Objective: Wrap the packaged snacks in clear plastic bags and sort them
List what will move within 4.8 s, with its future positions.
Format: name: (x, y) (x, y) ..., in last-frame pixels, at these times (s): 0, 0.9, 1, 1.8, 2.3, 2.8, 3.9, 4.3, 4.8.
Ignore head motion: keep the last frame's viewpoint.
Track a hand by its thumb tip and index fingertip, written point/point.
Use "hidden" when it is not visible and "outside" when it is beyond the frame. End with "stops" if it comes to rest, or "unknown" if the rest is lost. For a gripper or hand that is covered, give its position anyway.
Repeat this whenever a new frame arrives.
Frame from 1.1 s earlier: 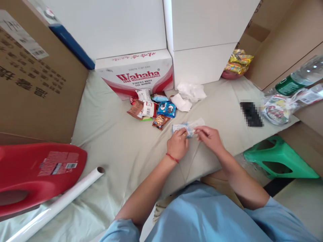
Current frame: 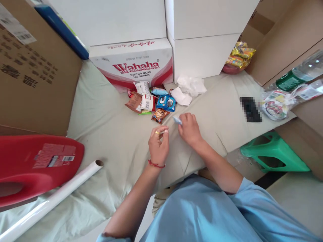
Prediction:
light blue snack packet in clear wrap: (178, 120) (217, 78) (213, 77) (210, 80) stops
clear plastic sheet: (181, 97) (181, 97) (181, 97) (179, 96) (174, 125) (181, 127) (189, 133) (184, 133) (183, 125)
left hand: (167, 130)/(168, 128) (183, 134)/(185, 134) (182, 134)/(185, 134) (184, 136)/(186, 134) (174, 125)/(174, 127) (181, 129)/(180, 132) (187, 135)/(185, 137) (176, 127)/(175, 132) (154, 118)/(155, 123)
right hand: (179, 123)/(178, 120) (222, 72)/(221, 74) (218, 70)/(218, 72) (182, 100)/(181, 97) (183, 129)/(179, 130) (189, 129)/(189, 128) (194, 127)/(196, 126) (190, 133)/(192, 124) (209, 121)/(211, 118)

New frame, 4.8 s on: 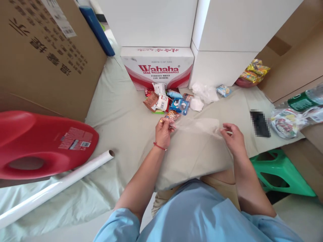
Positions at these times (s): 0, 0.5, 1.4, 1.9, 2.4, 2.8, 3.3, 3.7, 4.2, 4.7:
dark blue snack packet: (180, 106) (180, 106) (180, 106) (180, 106) (180, 106) (176, 105) (188, 96) (190, 137) (193, 142) (191, 143)
clear plastic sheet: (196, 129) (185, 132) (200, 149) (197, 150) (191, 151) (191, 148) (192, 149) (193, 152) (197, 153) (193, 156)
left hand: (170, 118)/(169, 123) (164, 116)/(160, 119) (184, 156)/(186, 141) (172, 142)/(176, 137) (184, 141)/(183, 132) (185, 141)/(185, 132) (185, 141)/(184, 132) (184, 141)/(182, 131) stops
right hand: (220, 129)/(221, 126) (205, 136)/(205, 139) (213, 138)/(212, 140) (201, 149)/(195, 147) (192, 142)/(189, 143) (174, 102)/(184, 99) (186, 102)/(190, 96) (194, 140)/(187, 133) (192, 141)/(188, 131) (192, 150)/(188, 139)

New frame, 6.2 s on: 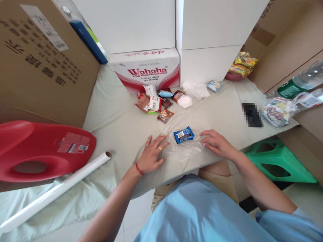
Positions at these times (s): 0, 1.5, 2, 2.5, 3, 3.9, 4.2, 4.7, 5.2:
clear plastic sheet: (187, 145) (187, 129) (179, 139) (180, 139) (181, 139) (184, 131) (185, 131) (185, 129) (182, 130)
left hand: (163, 158)/(169, 145) (165, 152)/(171, 147) (165, 149)/(169, 150) (165, 149)/(169, 149) (166, 148)/(168, 144) (162, 135)/(162, 136) (151, 132)/(148, 131) (183, 139)/(188, 134) (183, 138)/(188, 134)
right hand: (205, 144)/(201, 145) (186, 120)/(191, 122) (182, 144)/(175, 133) (185, 141)/(179, 133) (192, 141)/(188, 130) (197, 127)/(196, 129) (196, 118)/(192, 116) (176, 115)/(177, 118) (180, 122)/(178, 124)

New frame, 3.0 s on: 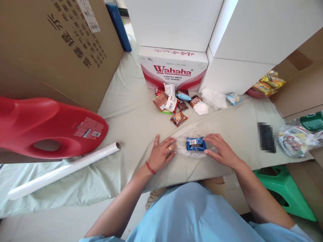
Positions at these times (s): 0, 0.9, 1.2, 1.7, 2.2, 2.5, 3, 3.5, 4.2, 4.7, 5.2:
dark blue snack packet: (196, 144) (195, 143) (195, 143) (196, 142) (196, 142) (189, 140) (191, 139) (198, 138) (193, 136) (194, 131) (198, 139)
clear plastic sheet: (192, 147) (195, 139) (196, 139) (197, 136) (194, 138) (190, 139) (194, 139) (205, 138) (194, 136) (194, 131) (198, 139)
left hand: (175, 152)/(177, 148) (173, 138)/(173, 139) (165, 134)/(162, 131) (194, 147)/(199, 143) (194, 146)/(199, 143) (181, 147)/(191, 145) (179, 138)/(174, 139) (197, 141)/(199, 139) (197, 146)/(199, 141) (186, 164)/(192, 161) (189, 140)/(189, 138)
right hand: (203, 152)/(201, 140) (209, 138)/(207, 139) (210, 128)/(207, 125) (191, 121)/(191, 124) (195, 130)/(192, 131) (192, 146)/(185, 144) (187, 153)/(184, 147) (199, 158)/(192, 155) (202, 132)/(203, 134) (182, 142)/(182, 137) (204, 137)/(204, 134)

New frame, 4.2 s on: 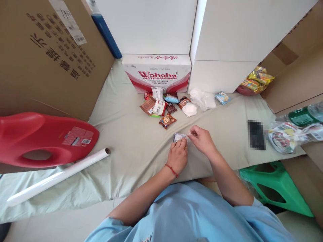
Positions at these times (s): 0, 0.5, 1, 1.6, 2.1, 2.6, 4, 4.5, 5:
dark blue snack packet: (180, 138) (182, 133) (183, 141) (227, 110) (223, 106) stops
clear plastic sheet: (181, 138) (182, 133) (183, 141) (227, 110) (223, 106) stops
folded wad of clear plastic: (190, 109) (190, 109) (190, 109) (190, 109) (190, 109) (192, 109) (203, 111) stops
clear plastic sheet: hidden hidden hidden hidden hidden hidden (173, 146) (184, 151) (191, 144)
left hand: (185, 148)/(188, 143) (174, 166)/(180, 163) (173, 143)/(176, 141) (177, 150)/(180, 150) (178, 152)/(181, 153) (178, 154)/(182, 154) (171, 142)/(171, 147) (172, 146)/(172, 148) (183, 152)/(185, 152)
right hand: (188, 134)/(189, 136) (170, 144)/(171, 139) (188, 140)/(189, 136) (231, 107)/(232, 108) (230, 100)/(228, 98) (190, 113)/(190, 114) (178, 152)/(177, 149) (192, 143)/(195, 145) (201, 138)/(198, 140)

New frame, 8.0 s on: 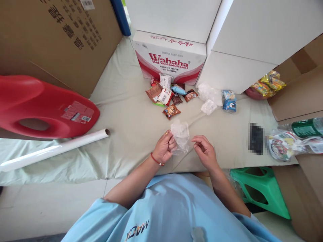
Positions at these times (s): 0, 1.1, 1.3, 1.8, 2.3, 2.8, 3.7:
clear plastic sheet: (180, 136) (186, 141) (186, 142) (183, 143) (182, 139) (179, 135) (187, 138)
left hand: (174, 131)/(170, 137) (171, 134)/(171, 137) (171, 134)/(172, 137) (170, 134)/(172, 137) (169, 134)/(171, 136) (162, 130)/(163, 132) (172, 126)/(172, 130)
right hand: (193, 146)/(190, 142) (217, 145)/(218, 145) (208, 140)/(207, 140) (197, 145)/(197, 146) (209, 137)/(206, 140) (195, 135)/(196, 137) (209, 143)/(210, 146)

